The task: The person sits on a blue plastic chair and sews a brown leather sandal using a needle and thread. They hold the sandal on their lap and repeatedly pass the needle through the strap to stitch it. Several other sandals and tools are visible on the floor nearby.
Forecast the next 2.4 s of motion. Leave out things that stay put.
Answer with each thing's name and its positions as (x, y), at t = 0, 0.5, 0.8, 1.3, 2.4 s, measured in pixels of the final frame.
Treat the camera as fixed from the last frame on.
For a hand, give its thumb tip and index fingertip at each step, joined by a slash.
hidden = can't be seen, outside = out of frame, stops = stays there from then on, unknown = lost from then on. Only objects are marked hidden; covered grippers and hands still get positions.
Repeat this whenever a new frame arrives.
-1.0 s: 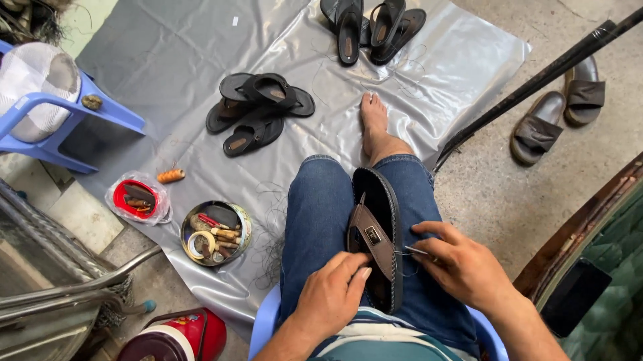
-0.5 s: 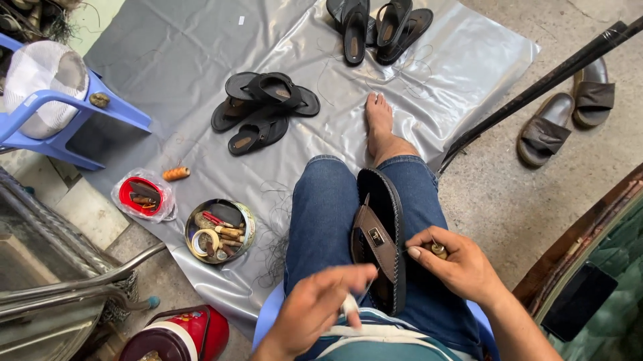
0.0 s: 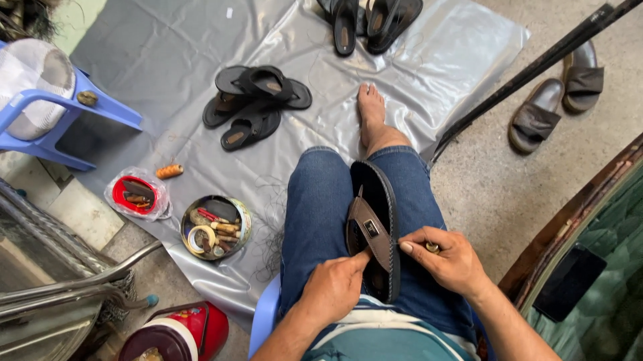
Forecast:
brown leather thong sandal with black sole: (375, 231) (374, 231) (375, 228) (374, 225) (375, 215)
stitching awl needle with wooden handle: (431, 247) (454, 244) (412, 242) (406, 237) (418, 237)
left hand: (356, 269)/(379, 252) (290, 253)/(284, 237) (387, 249)/(372, 239) (381, 236)/(377, 245) (406, 256)/(398, 228)
right hand: (405, 247)/(401, 244) (450, 257)/(433, 233) (424, 255)/(402, 237) (420, 245)/(397, 235) (425, 244)/(409, 235)

